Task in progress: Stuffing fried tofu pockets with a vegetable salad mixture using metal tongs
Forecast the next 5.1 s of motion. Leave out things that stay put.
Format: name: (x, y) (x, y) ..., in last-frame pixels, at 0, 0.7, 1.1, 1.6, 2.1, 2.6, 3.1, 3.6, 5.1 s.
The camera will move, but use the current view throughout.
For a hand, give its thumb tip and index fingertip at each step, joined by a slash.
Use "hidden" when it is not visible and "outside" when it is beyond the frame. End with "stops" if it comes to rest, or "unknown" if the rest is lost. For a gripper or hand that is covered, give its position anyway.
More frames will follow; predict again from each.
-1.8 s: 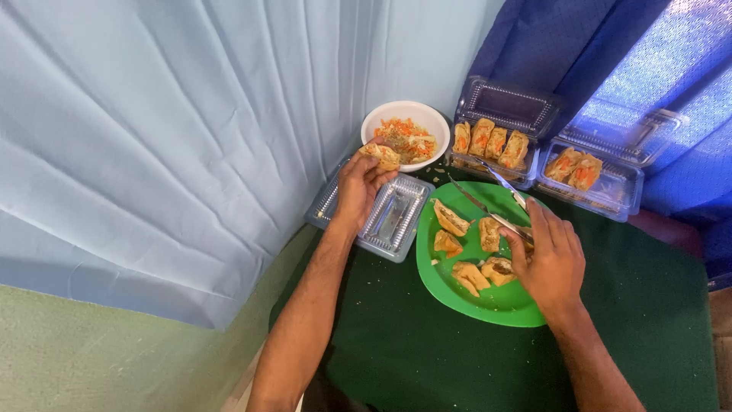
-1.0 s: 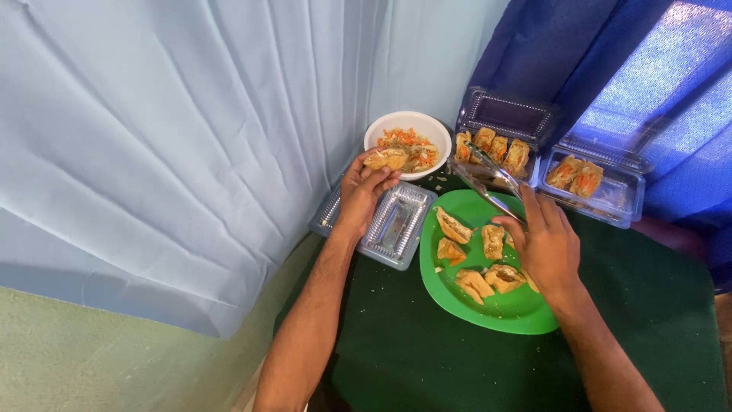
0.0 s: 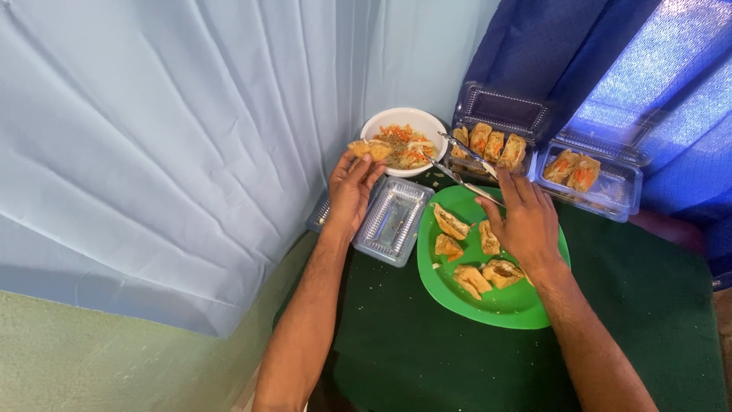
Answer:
metal tongs: (475, 174) (473, 176) (456, 176) (452, 179) (456, 176) (444, 184) (447, 186) (442, 187) (448, 183)
fried tofu pocket: (371, 150) (367, 152) (391, 161) (398, 165) (400, 165) (402, 169) (398, 164) (400, 168) (388, 158)
left hand: (369, 155)/(362, 146) (388, 169)/(363, 144) (406, 185)/(382, 141) (415, 193)/(395, 146) (415, 192)/(395, 147) (418, 194)/(398, 147) (416, 190)/(394, 144) (416, 192)/(397, 146) (406, 180)/(381, 140)
right hand: (479, 199)/(500, 169) (484, 195)/(497, 172) (477, 190)/(484, 169) (481, 189)/(476, 179) (473, 190)/(484, 173) (463, 201)/(468, 183) (464, 206)/(475, 187) (459, 209)/(468, 191) (466, 207)/(478, 178)

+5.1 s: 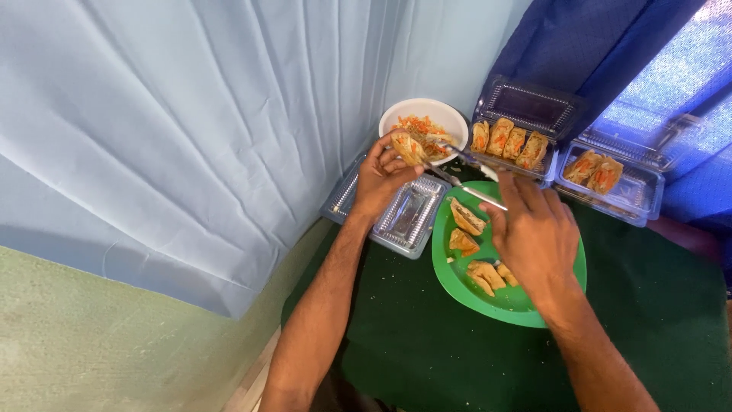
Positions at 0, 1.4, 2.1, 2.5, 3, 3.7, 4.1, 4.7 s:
metal tongs: (470, 176) (446, 137) (430, 144) (456, 130) (445, 140) (440, 145) (442, 145) (446, 136)
fried tofu pocket: (408, 149) (384, 142) stops
left hand: (426, 171)/(401, 129) (401, 159)/(372, 132) stops
right hand: (486, 202)/(501, 173) (463, 140)/(465, 138) (448, 156)/(452, 139) (472, 155)/(481, 132) (464, 143)/(462, 139) (450, 154)/(462, 149) (454, 157)/(460, 150) (462, 149)/(471, 135)

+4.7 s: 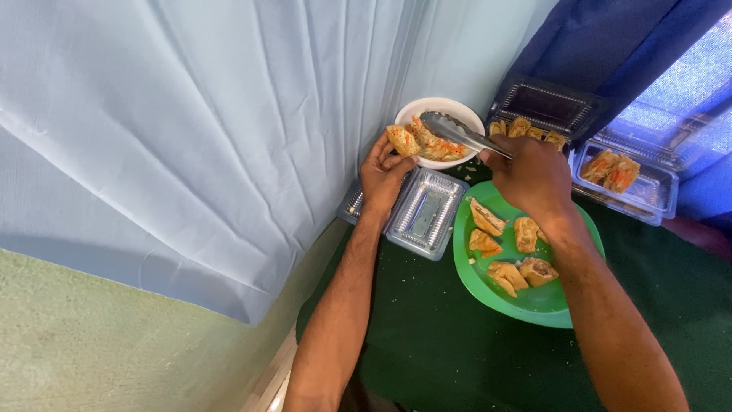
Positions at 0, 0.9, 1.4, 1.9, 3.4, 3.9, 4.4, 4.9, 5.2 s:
metal tongs: (469, 136) (448, 152) (457, 149) (451, 157) (465, 149) (474, 147) (457, 141) (448, 141) (456, 142)
fried tofu pocket: (403, 140) (399, 139) (403, 140) (400, 140) (402, 148) (401, 150) (402, 146) (403, 145) (418, 142)
left hand: (419, 158)/(390, 129) (420, 158)/(390, 130) (421, 158)/(392, 129) (421, 159)/(391, 130) (408, 149)/(395, 137) (407, 151)/(395, 137) (394, 142)/(394, 135) (396, 153)/(396, 136) (412, 152)/(409, 135)
right hand: (486, 150)/(494, 136) (466, 167)/(471, 149) (480, 164)/(483, 146) (473, 170)/(473, 156) (487, 168)/(493, 150) (488, 167)/(504, 149) (466, 161)/(478, 138) (463, 154)/(471, 135) (450, 171)/(458, 146)

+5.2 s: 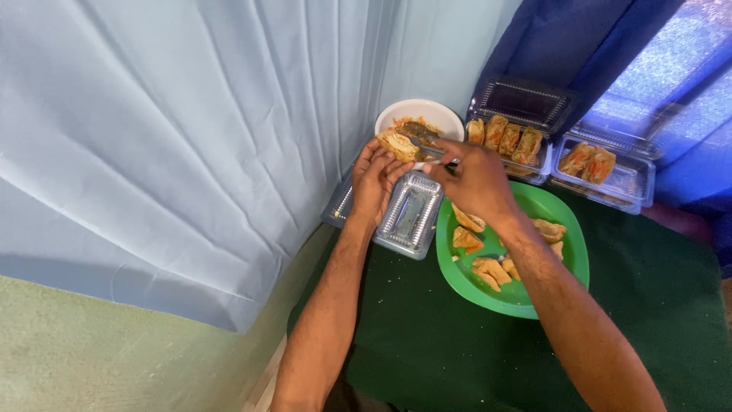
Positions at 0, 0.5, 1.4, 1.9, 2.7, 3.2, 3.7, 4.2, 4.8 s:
fried tofu pocket: (398, 144) (436, 157) (486, 181) (526, 184) (624, 170) (616, 169) (616, 169) (624, 166) (624, 166)
left hand: (392, 154)/(388, 138) (430, 167)/(424, 149) (469, 198)/(465, 180) (472, 197)/(472, 179) (459, 189)/(459, 184) (460, 190)/(459, 184) (457, 188)/(457, 184) (455, 184)/(451, 198) (468, 192)/(463, 192)
right hand: (427, 171)/(435, 146) (442, 175)/(455, 158) (497, 189)/(495, 178) (538, 188)/(535, 173) (633, 172)/(640, 157) (623, 169)/(627, 152) (631, 165)/(635, 152) (560, 202)/(560, 208) (561, 234)/(549, 222)

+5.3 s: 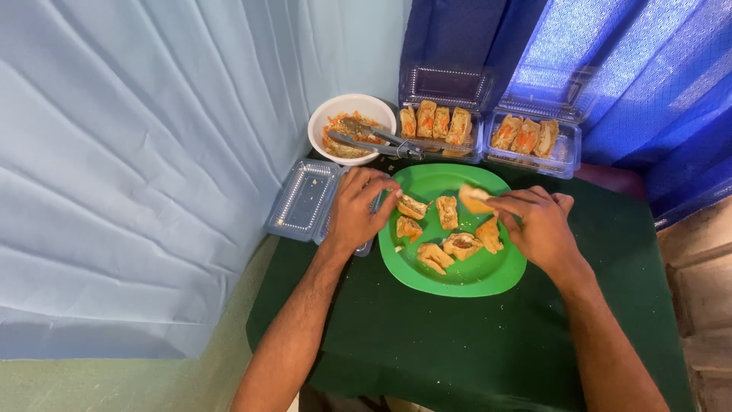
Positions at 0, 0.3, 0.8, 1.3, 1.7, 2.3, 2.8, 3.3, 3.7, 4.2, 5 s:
metal tongs: (375, 142) (375, 142) (375, 142) (375, 142) (375, 142) (375, 142) (375, 142) (375, 142) (375, 142) (375, 142) (385, 112)
fried tofu pocket: (476, 199) (471, 184) (433, 209) (425, 206) (429, 207) (431, 215) (432, 217) (432, 219) (424, 208) (317, 148) (309, 150)
left hand: (399, 188)/(396, 190) (409, 196)/(388, 208) (434, 228)/(429, 187) (425, 217)/(423, 204) (429, 221)/(431, 193) (429, 225)/(429, 192) (431, 227)/(434, 193) (431, 228)/(434, 195) (424, 223)/(422, 188) (331, 160)/(301, 137) (333, 164)/(304, 142)
right hand: (501, 214)/(488, 205) (485, 205)/(475, 205) (446, 228)/(439, 228) (447, 229)/(434, 223) (440, 229)/(433, 221) (439, 235)/(443, 211) (436, 236)/(451, 195) (435, 239)/(447, 203) (438, 234)/(448, 195) (403, 160)/(397, 132) (401, 125)/(398, 109)

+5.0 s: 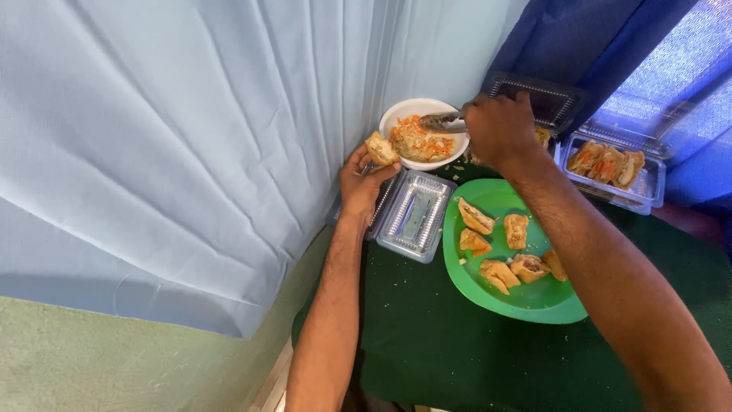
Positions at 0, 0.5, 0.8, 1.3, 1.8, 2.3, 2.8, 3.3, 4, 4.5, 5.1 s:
metal tongs: (460, 121) (458, 118) (461, 127) (450, 135) (453, 139) (439, 146) (457, 144) (445, 136) (450, 142) (439, 152) (461, 137)
right hand: (475, 136)/(474, 119) (474, 133)/(475, 122) (480, 141)/(478, 129) (468, 149)/(463, 136) (474, 153)/(468, 143) (464, 163)/(462, 143) (471, 162)/(473, 146) (465, 147)/(457, 136) (475, 151)/(469, 140) (462, 165)/(459, 148) (480, 154)/(478, 142)

